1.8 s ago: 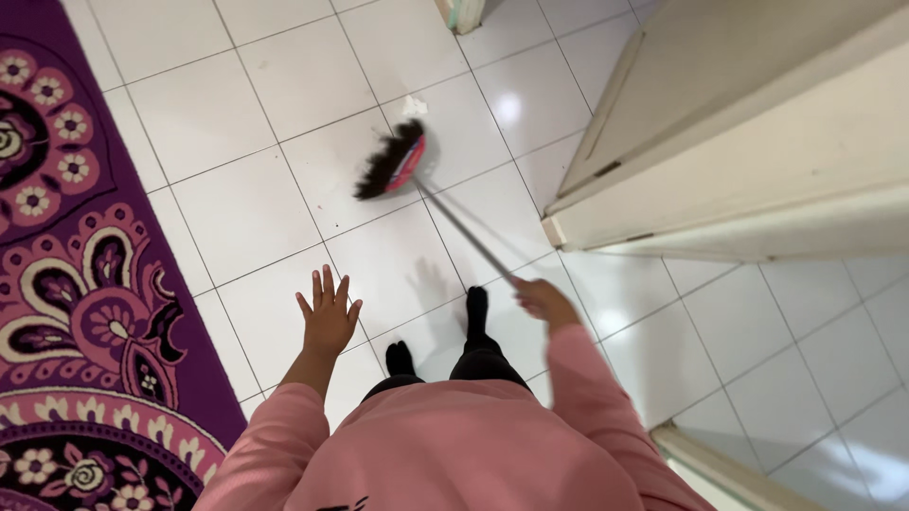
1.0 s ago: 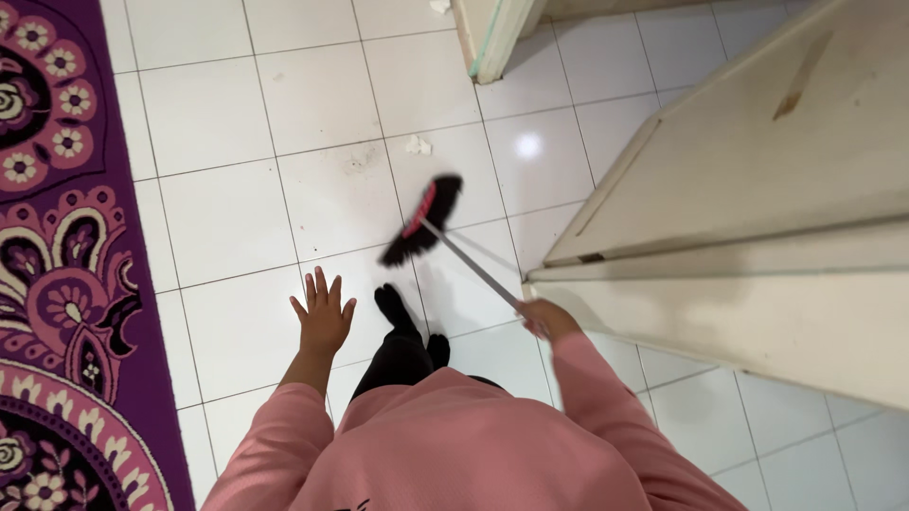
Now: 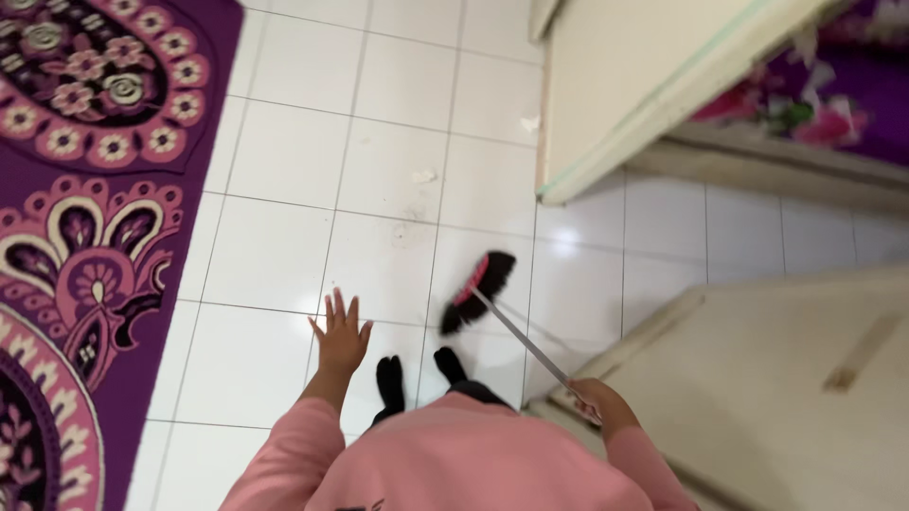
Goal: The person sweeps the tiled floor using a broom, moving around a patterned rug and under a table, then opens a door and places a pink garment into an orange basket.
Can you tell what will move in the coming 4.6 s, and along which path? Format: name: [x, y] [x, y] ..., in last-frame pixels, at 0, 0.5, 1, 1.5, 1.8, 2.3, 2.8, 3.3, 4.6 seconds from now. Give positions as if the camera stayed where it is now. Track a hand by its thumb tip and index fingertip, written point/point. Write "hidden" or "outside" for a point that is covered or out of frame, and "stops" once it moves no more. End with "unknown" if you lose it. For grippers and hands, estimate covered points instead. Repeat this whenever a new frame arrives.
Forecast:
broom with grey handle and pink-black head: [517, 334] [463, 220] [421, 396] [402, 343] [408, 242] [300, 480] [214, 460] [324, 175] [362, 129]
left hand: [370, 323]/[354, 299] [373, 354]/[345, 341] [367, 412]/[336, 411] [347, 462]/[314, 465] [327, 488]/[292, 491] outside [231, 495]/[196, 496] [203, 376]/[172, 375] [217, 161]/[211, 140]
right hand: [566, 386]/[572, 404] [462, 256]/[471, 257] [499, 368]/[506, 380] [444, 326]/[453, 326] [434, 269]/[437, 271] [392, 457]/[391, 461] [257, 430]/[265, 428] [343, 193]/[346, 193] [371, 185]/[376, 180]

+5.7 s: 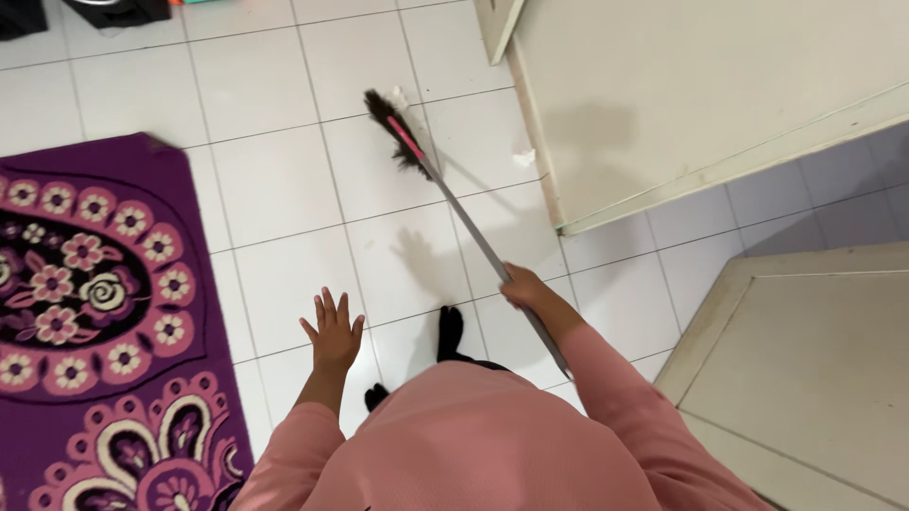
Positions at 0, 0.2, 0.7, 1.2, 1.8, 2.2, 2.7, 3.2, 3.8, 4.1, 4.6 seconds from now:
broom with grey handle and pink-black head: [466, 221] [529, 230] [530, 218] [474, 245] [401, 89] [342, 225] [400, 85] [337, 54] [221, 191] [179, 73] outside
left hand: [361, 316]/[342, 294] [383, 293]/[364, 269] [408, 266]/[393, 241] [363, 234]/[349, 211] [302, 212]/[285, 192] [301, 198]/[282, 181] [288, 181]/[261, 172] [283, 172]/[257, 168] [165, 197]/[134, 191] [126, 232]/[99, 234] [81, 170]/[54, 173]
right hand: [503, 287]/[503, 262] [553, 309]/[556, 284] [553, 272]/[556, 267] [493, 268]/[486, 267] [404, 137]/[411, 145] [409, 237]/[411, 244] [436, 95]/[444, 97] [379, 96]/[383, 90] [250, 163]/[253, 160] [218, 66]/[224, 55] [199, 13]/[202, 14]

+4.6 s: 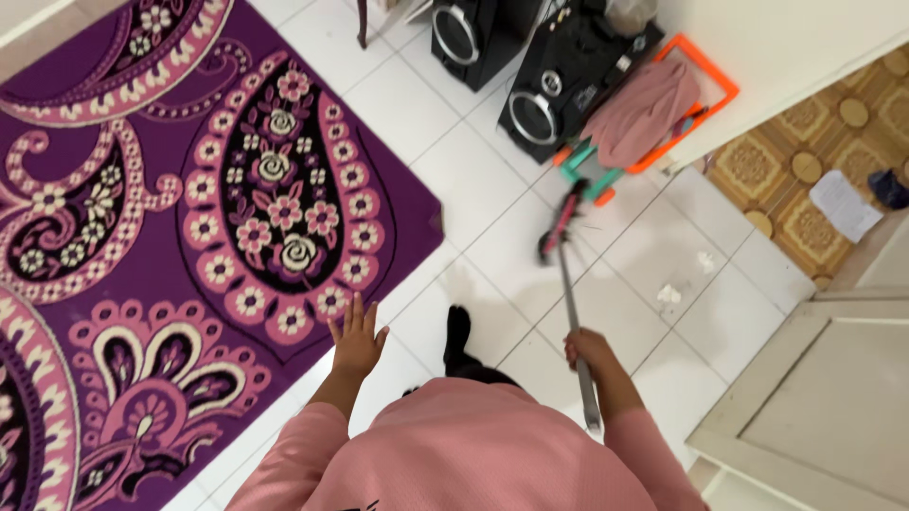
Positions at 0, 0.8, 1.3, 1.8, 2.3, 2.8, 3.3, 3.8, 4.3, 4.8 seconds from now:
broom with grey handle and pink-black head: [570, 295] [539, 238] [532, 184] [385, 65] [533, 143] [545, 125] [442, 88] [543, 157] [519, 211] [606, 238]
left hand: [385, 326]/[371, 301] [419, 229]/[408, 206] [352, 156]/[344, 130] [341, 136]/[334, 113] [389, 91]/[385, 69] [428, 63]/[432, 43] [437, 35]/[452, 19] [453, 39]/[470, 27] [521, 92]/[540, 81] [573, 164]/[596, 152]
right hand: [567, 337]/[568, 340] [567, 286]/[572, 300] [516, 199]/[515, 199] [410, 100]/[417, 101] [547, 168]/[551, 170] [528, 155]/[531, 157] [441, 133]/[437, 138] [506, 167]/[505, 176] [503, 242]/[502, 247] [566, 270]/[572, 275]

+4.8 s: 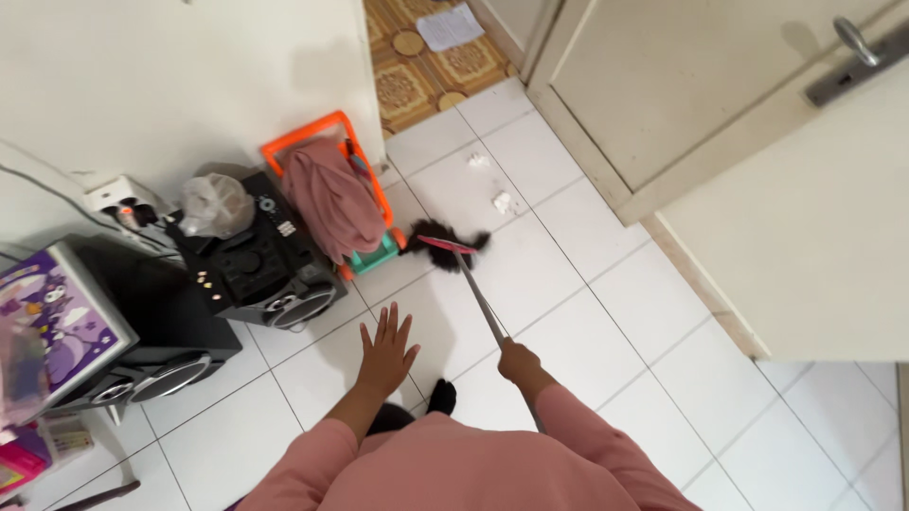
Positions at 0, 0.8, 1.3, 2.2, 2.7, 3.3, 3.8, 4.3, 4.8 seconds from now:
broom with grey handle and pink-black head: [483, 305] [605, 466] [511, 246] [687, 460] [583, 255] [693, 353] [736, 371] [615, 172] [768, 342]
left hand: [416, 346]/[407, 315] [455, 291]/[455, 264] [421, 233]/[420, 207] [477, 226]/[483, 203] [521, 223]/[521, 199] [558, 214]/[559, 191] [599, 231]/[605, 211] [621, 171]/[630, 151] [794, 104]/[836, 63]
right hand: [512, 360]/[513, 349] [642, 508]/outside [541, 282]/[544, 302] [703, 502]/[700, 505] [608, 302]/[607, 313] [744, 426]/[742, 445] [750, 388]/[745, 397] [635, 212]/[634, 220] [807, 394]/[805, 407]

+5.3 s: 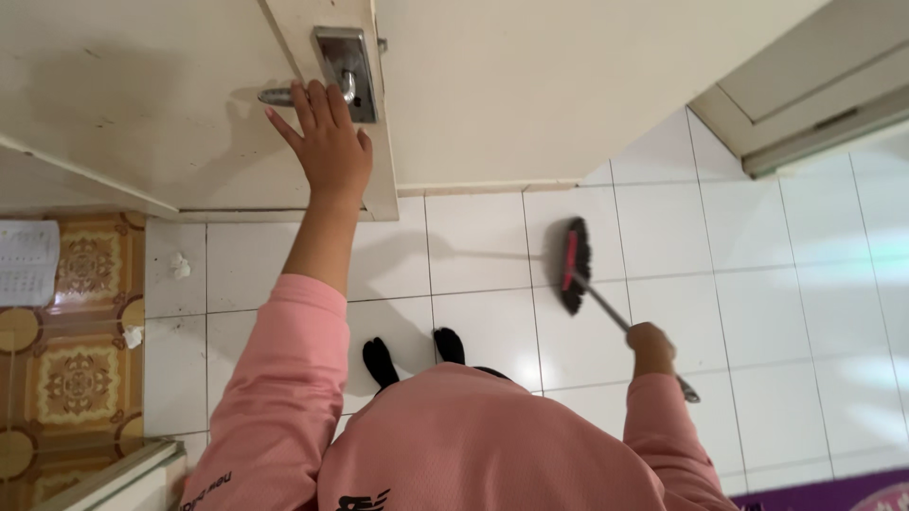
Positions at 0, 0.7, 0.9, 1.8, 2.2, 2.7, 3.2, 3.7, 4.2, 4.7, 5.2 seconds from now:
broom with grey handle and pink-black head: [608, 309] [567, 258] [659, 271] [334, 263] [334, 283] [253, 230] [198, 181] [275, 210] [344, 299] [488, 248] [590, 279]
cream door with metal lever handle: [185, 99] [222, 181] [143, 259] outside outside outside outside outside outside [154, 295] [243, 192]
left hand: [358, 134]/[329, 89] [326, 267]/[293, 248] [295, 336]/[249, 326] outside outside outside outside outside outside [289, 389]/[217, 375] [367, 237]/[324, 201]
right hand: [634, 334]/[636, 337] [629, 275]/[645, 289] [714, 288]/[722, 302] [385, 253]/[402, 251] [361, 277]/[368, 271] [292, 223]/[300, 219] [224, 157]/[236, 151] [313, 166]/[333, 158] [381, 286]/[395, 283] [546, 241]/[568, 251] [638, 274]/[657, 283]

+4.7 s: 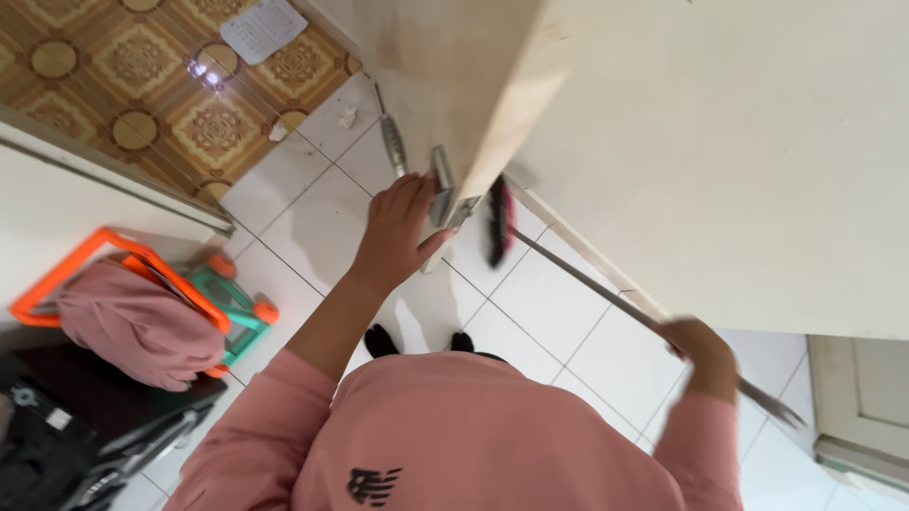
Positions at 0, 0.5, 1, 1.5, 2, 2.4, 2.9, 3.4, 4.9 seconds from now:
broom with grey handle and pink-black head: [604, 292] [653, 390] [501, 275] [304, 160] [326, 254] [276, 156] [251, 192] [213, 211] [118, 157]
cream door with metal lever handle: [462, 92] [571, 82] outside stops
left hand: [450, 233]/[431, 178] [570, 193]/[580, 141] [417, 261]/[411, 215] [236, 307]/[184, 288] [240, 299]/[186, 285] [254, 280]/[198, 270] [265, 275]/[207, 270] [261, 303]/[204, 306] [152, 344]/[93, 353]
right hand: [655, 326]/[668, 348] [701, 421]/[712, 441] [549, 296]/[549, 310] [335, 195]/[337, 197] [381, 230]/[388, 222] [315, 173]/[323, 174] [279, 177]/[281, 173] [158, 167]/[153, 178] [119, 219]/[136, 234]

